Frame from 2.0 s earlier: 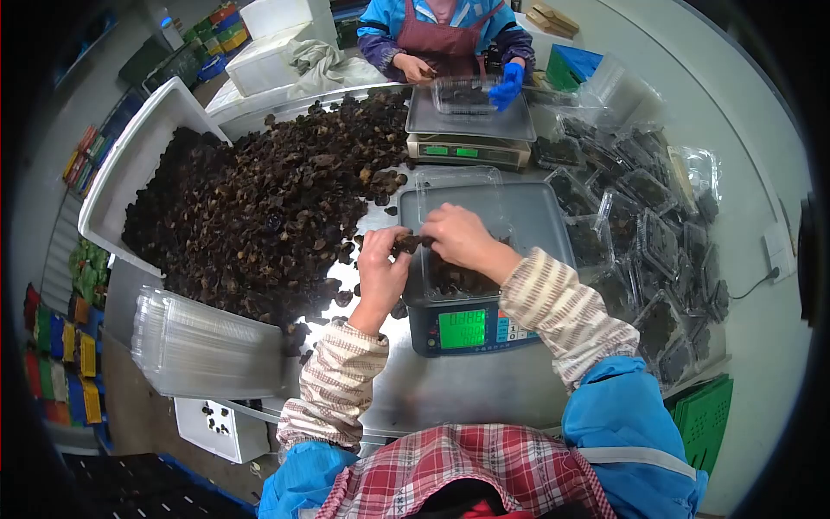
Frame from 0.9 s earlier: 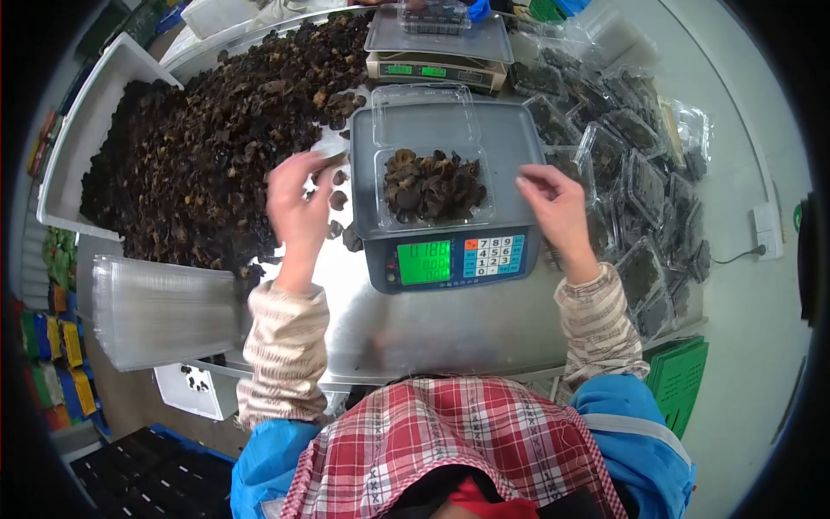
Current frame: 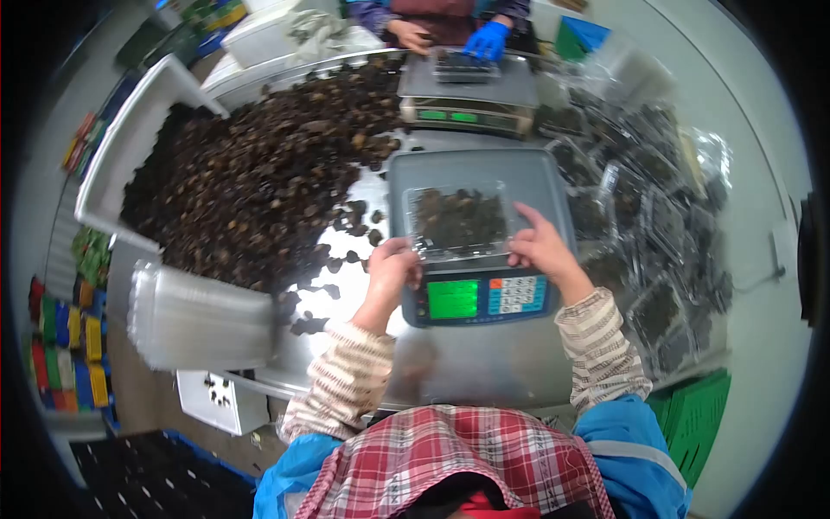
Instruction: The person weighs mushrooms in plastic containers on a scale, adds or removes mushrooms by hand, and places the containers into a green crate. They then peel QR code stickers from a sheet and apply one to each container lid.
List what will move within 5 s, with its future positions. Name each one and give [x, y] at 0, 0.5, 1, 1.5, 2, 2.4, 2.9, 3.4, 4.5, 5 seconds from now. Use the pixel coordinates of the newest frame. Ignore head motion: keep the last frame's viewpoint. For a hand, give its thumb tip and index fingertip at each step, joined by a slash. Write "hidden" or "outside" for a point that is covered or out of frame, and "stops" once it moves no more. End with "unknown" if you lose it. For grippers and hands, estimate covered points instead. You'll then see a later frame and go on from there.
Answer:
clear clamshell container of mushrooms: [456, 221] [534, 206] hidden hidden hidden hidden hidden hidden hidden hidden
clear clamshell container of mushrooms: hidden hidden hidden [113, 298] [328, 178] [453, 221] stops
handful of dark mushrooms: hidden hidden [299, 210] [292, 209] [445, 119] [436, 226] [457, 228] stops
left hand: [416, 255]/[416, 244] [361, 282]/[352, 260] [159, 337]/[158, 336] [104, 332]/[115, 337] [350, 243]/[336, 250] [380, 264]/[362, 236] [322, 246]/[318, 246] [436, 232]/[418, 209] [431, 200]/[419, 205] [387, 277]/[384, 254]
right hand: [513, 246]/[516, 210] [459, 303]/[452, 278] [278, 196]/[303, 199] [284, 191]/[290, 190] [420, 110]/[424, 108] [449, 255]/[430, 217] [496, 231]/[496, 188] [470, 173]/[464, 170] [557, 316]/[560, 307] [543, 344]/[543, 340]

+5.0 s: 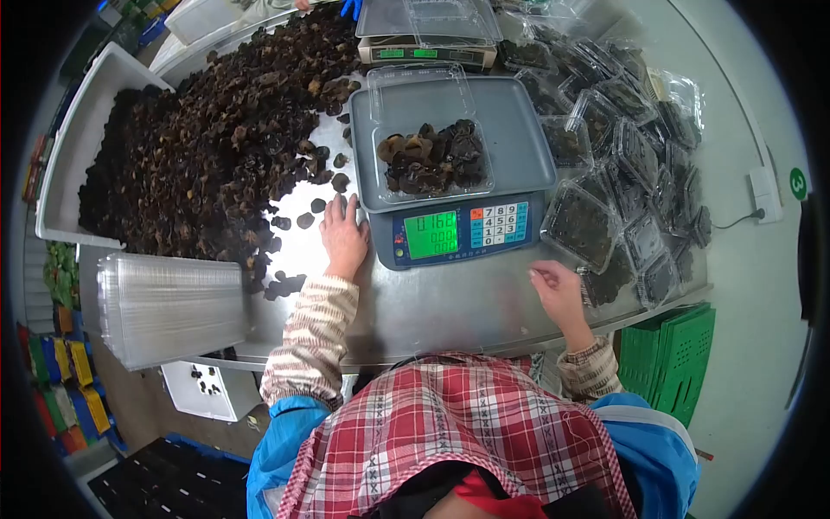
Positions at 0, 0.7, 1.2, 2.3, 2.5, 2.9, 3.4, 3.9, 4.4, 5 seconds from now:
clear clamshell container of mushrooms: [429, 153] [429, 153] [429, 153] [408, 145] [506, 152] [625, 163] stops
green folding crate: [667, 357] [667, 357] [667, 357] [667, 357] [667, 357] [667, 357] [667, 357] [721, 406] [719, 406] [699, 403]
left hand: [358, 222]/[352, 198] [327, 211]/[323, 202] [369, 165]/[368, 153] [379, 185]/[378, 170] [492, 188]/[493, 171] [603, 227]/[598, 230] [647, 251]/[663, 229] [656, 356]/[654, 352] [680, 390]/[686, 381] [675, 387]/[675, 378]
right hand: [534, 275]/[533, 270] [517, 275]/[516, 269] [524, 198]/[525, 188] [485, 178]/[480, 150] [597, 222]/[594, 194] [617, 359]/[609, 355] [620, 368]/[619, 361] [678, 378]/[685, 385] [716, 368]/[718, 367] [673, 427]/[668, 427]

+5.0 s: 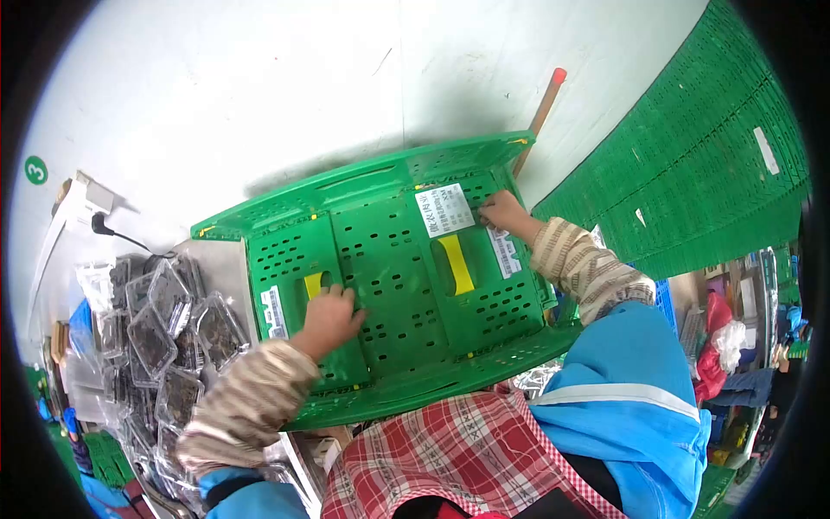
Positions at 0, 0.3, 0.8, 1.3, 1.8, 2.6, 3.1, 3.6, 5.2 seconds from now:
green folding crate: [389, 279] [390, 280] [384, 285] [395, 251] [395, 244] stops
white paper label: [444, 209] [443, 208] [368, 259] [401, 278] stops
clear clamshell container of mushrooms: hidden hidden hidden hidden hidden [202, 505] outside outside [264, 284]
clear clamshell container of mushrooms: hidden hidden hidden hidden outside outside [279, 518] [297, 512] [356, 236]
clear clamshell container of mushrooms: hidden hidden hidden hidden [219, 429] [235, 401] [277, 505] [249, 466] [487, 212]
left hand: [374, 324]/[363, 316] [369, 335]/[364, 314] [365, 338]/[364, 322] [302, 324]/[292, 328] [202, 420]/[185, 421] [220, 494]/[223, 498] outside outside [279, 255]/[265, 248]
right hand: [480, 212]/[482, 218] [476, 215]/[479, 225] [397, 260]/[404, 262] [448, 349]/[447, 339] [423, 259]/[431, 250] [232, 384]/[235, 367] [264, 505]/[265, 497] [239, 461]/[235, 450] [466, 195]/[482, 169]

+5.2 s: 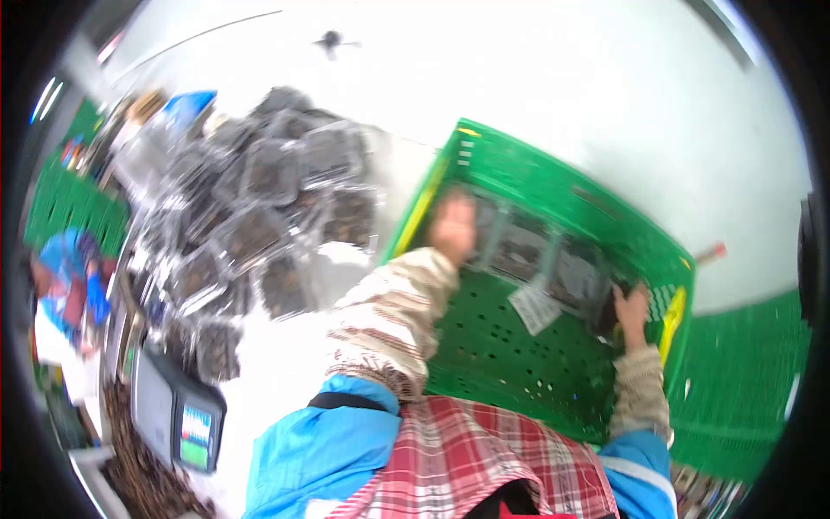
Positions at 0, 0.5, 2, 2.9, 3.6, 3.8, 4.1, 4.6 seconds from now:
clear clamshell container of mushrooms: hidden hidden [253, 372] [500, 338] [447, 319] [445, 321] hidden hidden
clear clamshell container of mushrooms: hidden [336, 227] [307, 323] [563, 360] [591, 377] [566, 370] stops
left hand: [475, 213]/[467, 197] [251, 269]/[229, 268] [230, 379]/[240, 374] [500, 326]/[487, 336] [451, 334]/[430, 309] [460, 324]/[444, 302] [461, 320]/[448, 298] [442, 234]/[365, 144]
right hand: [617, 283]/[637, 275] [349, 193]/[380, 185] [259, 306]/[273, 302] [598, 350]/[589, 343] [615, 345]/[632, 319] [730, 122]/[754, 90] unknown

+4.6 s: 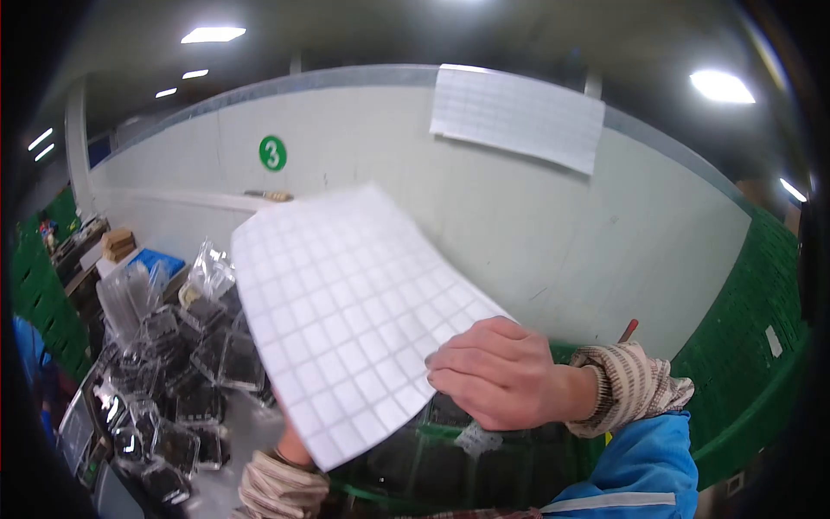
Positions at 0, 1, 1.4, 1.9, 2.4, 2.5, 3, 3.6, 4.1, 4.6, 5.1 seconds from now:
sheet of QR code stickers: [357, 318] [298, 425] [323, 437] [331, 441] [363, 427] [360, 429] [338, 434] [358, 436] [369, 440] [383, 442] [375, 444]
small QR code sticker: hidden [317, 336] [325, 365] [337, 379] [338, 373] [360, 347] [390, 365] [410, 375] [406, 373] stops
small QR code sticker: hidden hidden hidden hidden hidden hidden hidden hidden [363, 395] [371, 401] [451, 375]
left hand: [363, 381]/[317, 335] [290, 360]/[298, 355] [309, 383]/[321, 388] [327, 393]/[336, 392] [318, 384]/[328, 380] [295, 387]/[303, 384] [278, 422]/[282, 421] [295, 416]/[300, 416] [343, 399]/[348, 405] [362, 404]/[369, 411] [347, 394]/[354, 406]
right hand: [464, 368]/[447, 365] [322, 354]/[323, 330] [332, 373]/[325, 355] [343, 383]/[334, 375] [348, 367]/[338, 363] [365, 346]/[357, 346] [417, 376]/[409, 379] [409, 376]/[394, 370] [369, 396]/[362, 388] [380, 413]/[375, 402] [448, 376]/[447, 373]

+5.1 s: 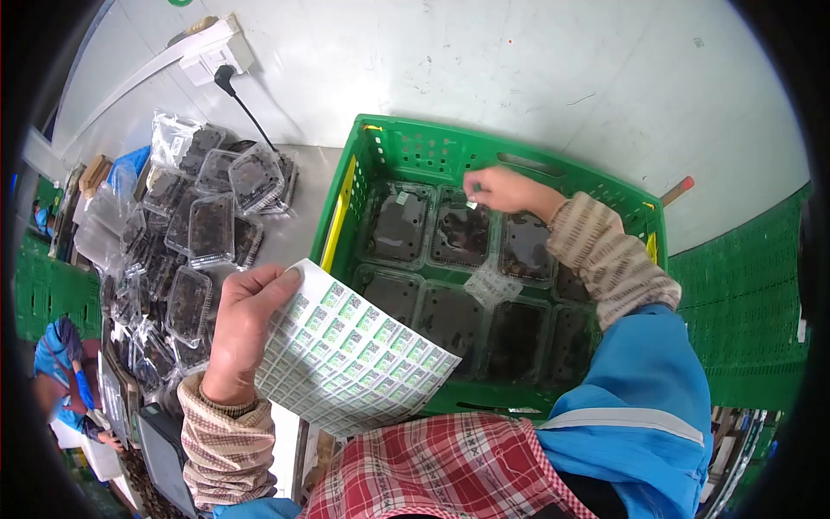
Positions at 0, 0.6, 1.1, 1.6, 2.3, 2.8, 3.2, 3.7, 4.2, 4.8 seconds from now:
sheet of QR code stickers: [348, 353] [367, 357] [406, 362] [390, 351] [386, 352] [404, 355] [406, 354] [412, 357] [413, 367] [430, 369]
small QR code sticker: hidden [369, 289] [412, 291] [535, 221] stops
small QR code sticker: hidden hidden hidden hidden [422, 294] [431, 295] [594, 259] stops
small QR code sticker: hidden hidden hidden hidden hidden hidden hidden hidden [450, 328] [469, 334]
left hand: [295, 272]/[310, 288] [340, 261]/[351, 276] [373, 268]/[378, 283] [354, 254]/[361, 271] [374, 258]/[380, 274] [384, 263]/[384, 278] [372, 257]/[370, 281] [399, 262]/[396, 282] [405, 274]/[401, 293] [431, 277]/[421, 294]
right hand: [468, 203]/[467, 198] [380, 288]/[374, 260] [406, 296]/[400, 280] [532, 221]/[532, 216] [428, 301]/[418, 274] [438, 306]/[431, 294] [595, 256]/[595, 251] [486, 309]/[479, 284] [459, 338]/[456, 316] [481, 348]/[481, 334]

